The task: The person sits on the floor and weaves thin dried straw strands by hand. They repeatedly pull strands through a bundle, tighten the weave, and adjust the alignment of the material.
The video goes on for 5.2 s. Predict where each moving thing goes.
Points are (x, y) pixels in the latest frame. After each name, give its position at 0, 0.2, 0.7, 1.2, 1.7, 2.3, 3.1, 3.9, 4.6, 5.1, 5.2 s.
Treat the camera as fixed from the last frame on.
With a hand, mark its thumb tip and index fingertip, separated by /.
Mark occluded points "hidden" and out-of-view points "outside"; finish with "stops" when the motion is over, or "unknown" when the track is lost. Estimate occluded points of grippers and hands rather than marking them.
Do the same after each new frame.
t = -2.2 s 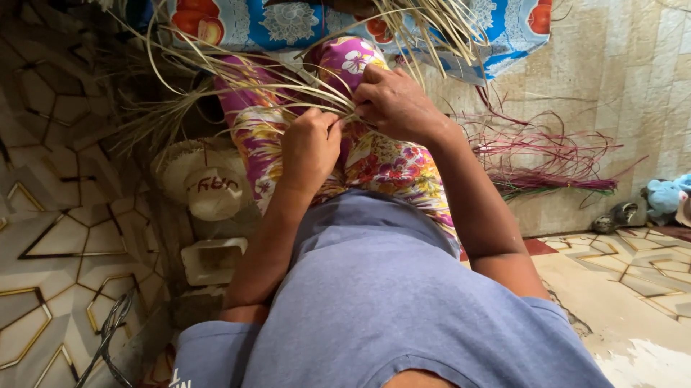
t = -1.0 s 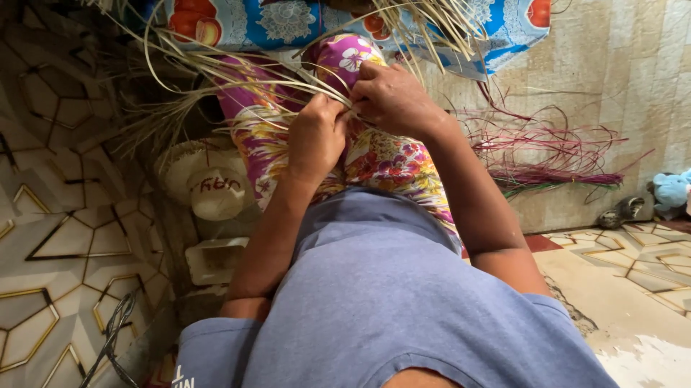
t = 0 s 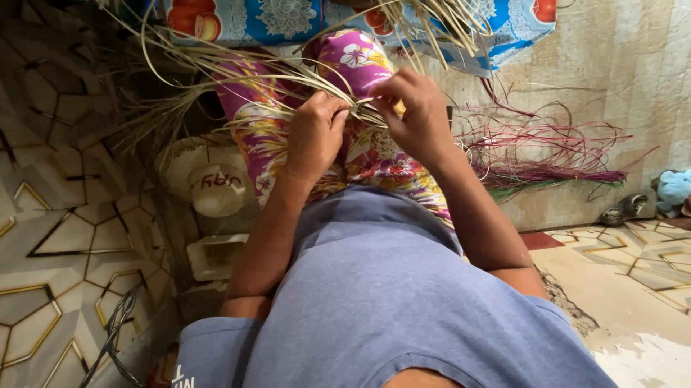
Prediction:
left hand: (345, 111)/(349, 105) (346, 113)/(346, 111) (343, 117)/(342, 107) (337, 116)/(328, 111) (338, 126)/(324, 128) (348, 106)/(348, 109) (348, 110)/(350, 108) (347, 123)/(353, 122) (345, 120)/(345, 118) (345, 122)/(339, 118) (342, 125)/(338, 122)
right hand: (375, 98)/(372, 96) (359, 123)/(362, 110) (364, 107)/(368, 102) (361, 109)/(366, 102) (362, 113)/(364, 118) (370, 108)/(360, 112) (354, 118)/(349, 106) (326, 160)/(331, 162) (354, 122)/(346, 115) (355, 114)/(346, 116) (356, 115)/(349, 114)

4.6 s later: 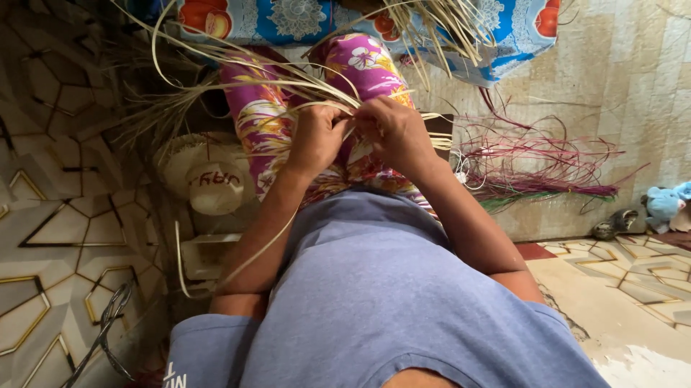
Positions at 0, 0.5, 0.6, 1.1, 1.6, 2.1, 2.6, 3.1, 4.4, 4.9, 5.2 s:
partly woven bundle of straw strands: (354, 112) (350, 109) (349, 110) (345, 110) (345, 108) (346, 110) (344, 105) (359, 112) (364, 116) (360, 113) (365, 123)
left hand: (352, 121)/(352, 120) (352, 123)/(346, 119) (349, 126)/(345, 124) (240, 179)/(232, 163) (349, 115)/(343, 115) (350, 118)/(347, 114) (346, 112)/(344, 123) (354, 117)/(357, 114) (360, 120)/(361, 117) (364, 122)/(362, 130) (366, 126)/(366, 130)
right hand: (362, 124)/(355, 116) (363, 116)/(354, 117) (364, 117)/(357, 116) (361, 115)/(354, 113) (357, 116)/(356, 116) (358, 109)/(354, 107) (343, 99)/(345, 104) (368, 121)/(366, 122) (369, 134)/(379, 136) (362, 99)/(364, 103) (364, 87)/(360, 91)

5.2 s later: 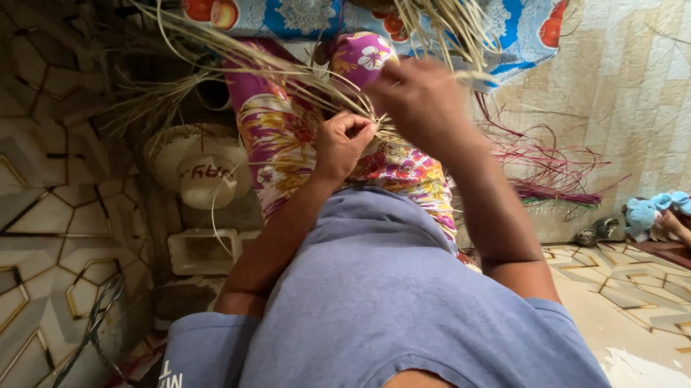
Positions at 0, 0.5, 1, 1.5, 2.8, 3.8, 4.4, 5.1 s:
partly woven bundle of straw strands: (375, 122) (375, 123) (373, 119) (373, 120) (373, 123) (381, 121) (374, 121) (396, 141)
left hand: (373, 125)/(373, 130) (373, 125)/(372, 127) (375, 127)/(373, 124) (376, 124)/(373, 121) (372, 128)/(375, 127) (373, 122)/(372, 128) (371, 125)/(366, 120) (265, 26)/(256, 19)
right hand: (378, 85)/(373, 90) (425, 83)/(435, 98) (370, 127)/(383, 119) (374, 123)/(379, 118) (378, 128)/(387, 131) outside (376, 152)/(379, 146) (381, 171)/(394, 164)

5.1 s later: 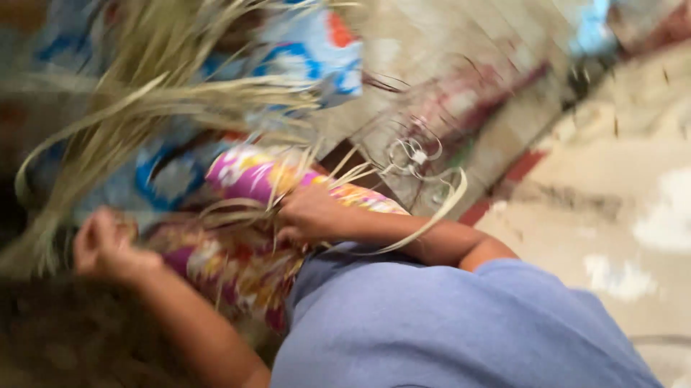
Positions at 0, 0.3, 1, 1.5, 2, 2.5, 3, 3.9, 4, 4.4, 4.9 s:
partly woven bundle of straw strands: (274, 209) (282, 214) (277, 208) (276, 212) (293, 207) (296, 204) (265, 210) (266, 202) (263, 206) (261, 206) (254, 215)
left hand: (106, 215)/(95, 216) (137, 216)/(80, 238) (322, 207)/(311, 179) (326, 208)/(314, 183) (326, 218)/(317, 199) (311, 216)/(315, 208) (286, 216)/(295, 211) (273, 212)/(268, 200) (265, 215)/(264, 206) (265, 213)/(263, 209) (227, 236)/(228, 245)
right hand: (280, 241)/(289, 225) (304, 238)/(307, 228) (422, 188)/(424, 185) (367, 158)/(370, 156) (445, 110)/(430, 93) (346, 137)/(341, 128) (302, 148)/(303, 146) (270, 209)/(276, 210) (274, 208)/(276, 207) (265, 209)/(273, 206) (293, 122)/(297, 129)

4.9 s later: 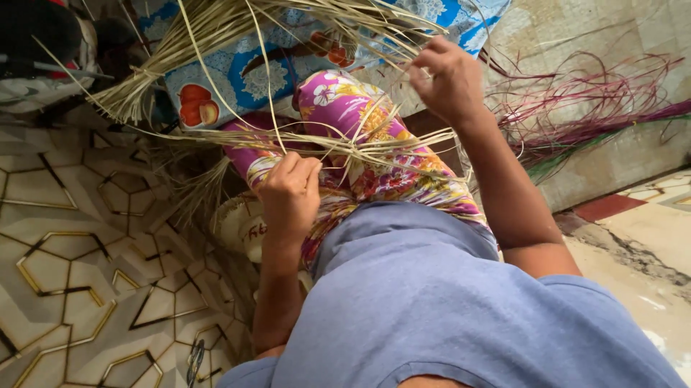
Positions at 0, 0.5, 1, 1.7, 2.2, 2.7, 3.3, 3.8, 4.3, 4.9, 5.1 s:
partly woven bundle of straw strands: (349, 150) (340, 144) (326, 150) (333, 151) (339, 148) (338, 147) (335, 148) (334, 150) (337, 151) (331, 152) (336, 148)
left hand: (318, 162)/(317, 170) (330, 143)/(332, 143) (245, 163)/(256, 162) (264, 161)/(268, 164) (338, 155)/(337, 152) stops
right hand: (413, 65)/(415, 74) (343, 144)/(355, 150) (386, 135)/(387, 138) (353, 139)/(351, 147) (351, 145)/(350, 151) (342, 150)/(353, 146) (339, 144)/(337, 146) (341, 145)/(342, 150) (341, 158)/(343, 158) (331, 170)/(341, 167) (347, 150)/(357, 150)

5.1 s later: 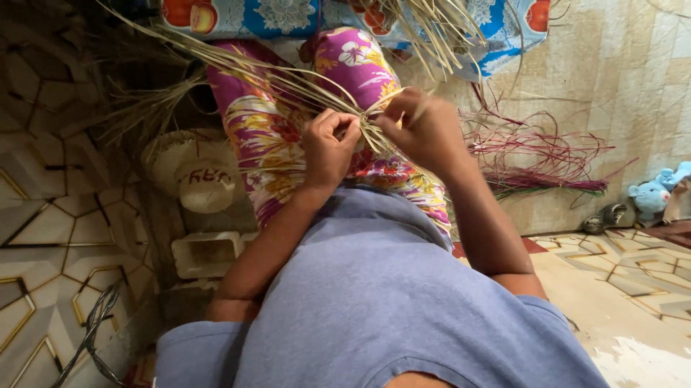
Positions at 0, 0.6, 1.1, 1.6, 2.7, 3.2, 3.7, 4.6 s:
left hand: (356, 124)/(357, 123) (360, 126)/(359, 126) (359, 126)/(359, 125) (361, 126)/(358, 129) (353, 118)/(352, 121) (344, 113)/(347, 116) (344, 110)/(344, 114) outside/(161, 11)
right hand: (378, 123)/(387, 127) (374, 135)/(387, 138) (358, 113)/(366, 121) (371, 125)/(377, 118) (419, 133)/(417, 119) (528, 154)/(644, 99) (360, 126)/(359, 119) (363, 123)/(360, 124)

